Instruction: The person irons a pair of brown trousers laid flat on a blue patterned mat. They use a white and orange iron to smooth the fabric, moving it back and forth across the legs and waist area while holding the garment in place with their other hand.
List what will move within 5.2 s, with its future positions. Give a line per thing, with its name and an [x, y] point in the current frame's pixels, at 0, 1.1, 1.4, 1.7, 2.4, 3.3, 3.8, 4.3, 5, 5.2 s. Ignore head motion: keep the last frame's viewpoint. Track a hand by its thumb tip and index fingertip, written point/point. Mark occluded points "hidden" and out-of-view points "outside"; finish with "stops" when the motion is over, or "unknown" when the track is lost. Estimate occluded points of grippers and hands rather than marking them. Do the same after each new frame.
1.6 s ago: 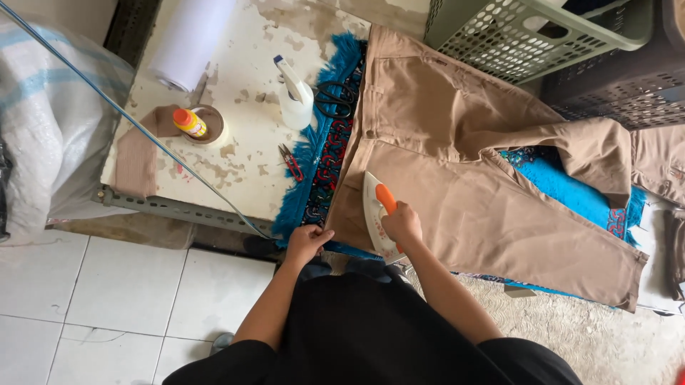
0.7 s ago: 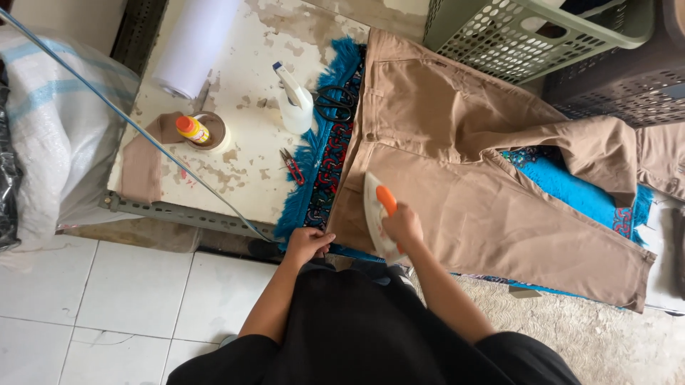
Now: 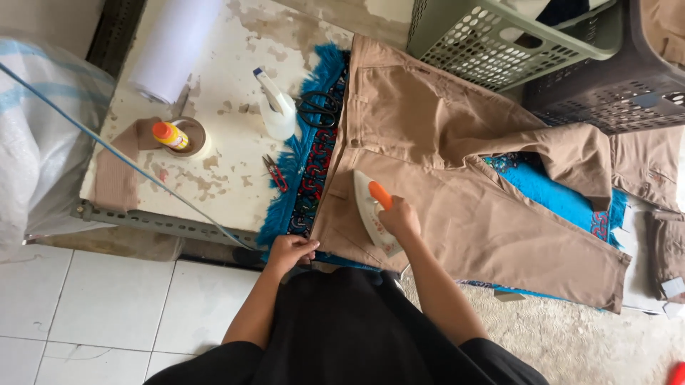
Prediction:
right hand: [381, 215]/[388, 204] [506, 262]/[510, 255] [544, 263]/[541, 265] [476, 261]/[476, 250] [481, 220]/[482, 208] [456, 192]/[447, 183] [380, 186]/[378, 179] [382, 237]/[385, 227] [375, 235]/[377, 223] [395, 258]/[393, 247]

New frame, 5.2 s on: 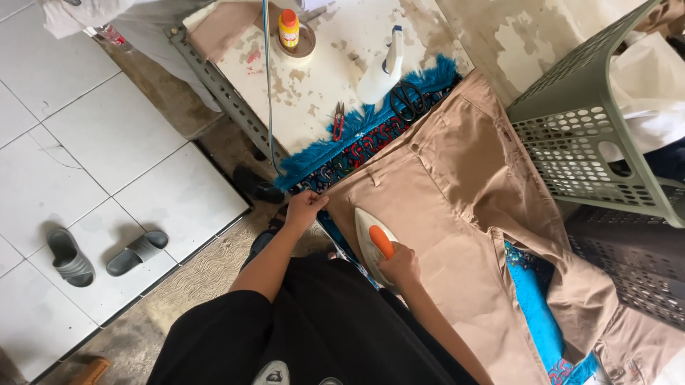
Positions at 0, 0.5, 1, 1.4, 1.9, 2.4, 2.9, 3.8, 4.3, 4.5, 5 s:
right hand: [381, 260]/[385, 251] [378, 265]/[382, 256] [378, 262]/[385, 254] [380, 258]/[387, 250] [375, 260]/[380, 251] [372, 263]/[379, 256] [363, 240]/[368, 234] [334, 252]/[346, 254] [332, 253]/[341, 254] [333, 268]/[343, 269] [335, 278]/[344, 279]

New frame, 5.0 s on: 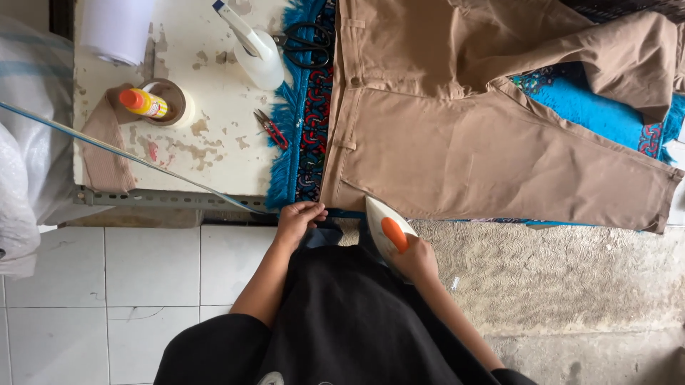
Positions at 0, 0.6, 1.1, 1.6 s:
left hand: [323, 206]/[323, 206] [322, 207]/[323, 206] [322, 208]/[322, 208] [297, 234]/[302, 252]
right hand: [392, 251]/[401, 241] [385, 243]/[392, 235] [384, 247]/[389, 241] [356, 250]/[360, 243]

